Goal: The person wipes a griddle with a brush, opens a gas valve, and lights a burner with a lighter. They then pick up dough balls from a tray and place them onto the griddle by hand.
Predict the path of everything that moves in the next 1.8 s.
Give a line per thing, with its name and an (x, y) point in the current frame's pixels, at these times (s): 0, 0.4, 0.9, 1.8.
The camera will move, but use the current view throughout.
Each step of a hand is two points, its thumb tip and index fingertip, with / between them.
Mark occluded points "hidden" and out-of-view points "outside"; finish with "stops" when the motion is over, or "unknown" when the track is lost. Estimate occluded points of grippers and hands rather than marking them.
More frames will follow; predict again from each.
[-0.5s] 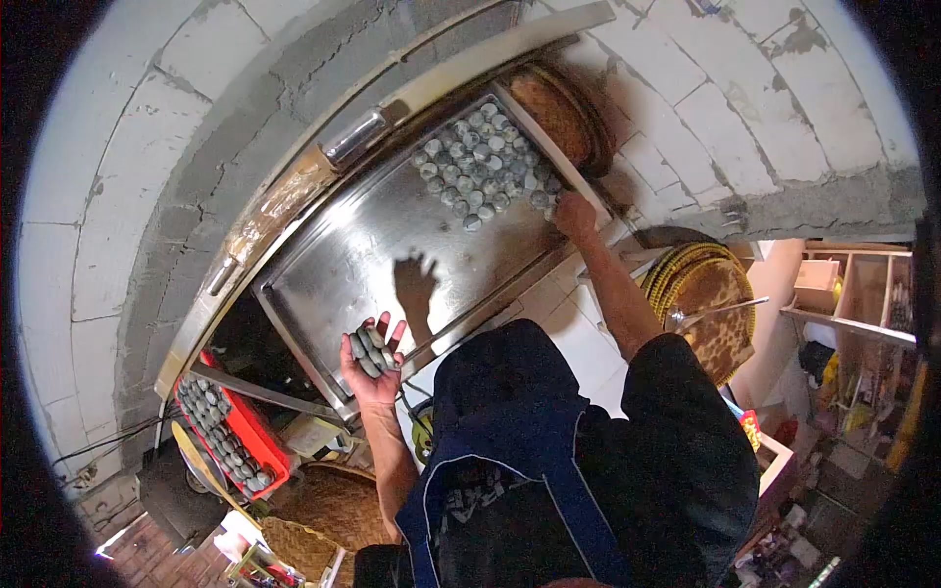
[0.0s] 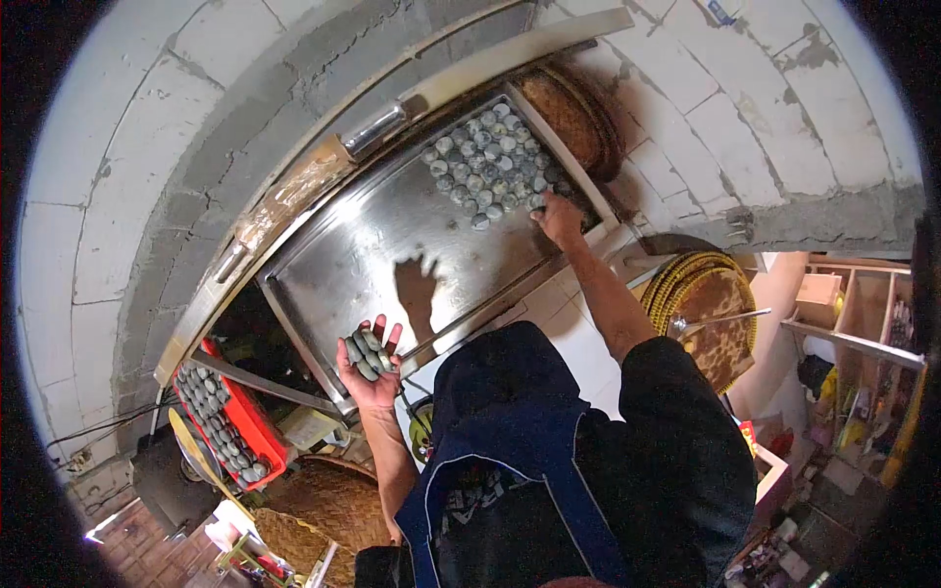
right hand: (536, 211)/(544, 192) (533, 213)/(540, 198) (542, 225)/(554, 211) (558, 230)/(562, 222)

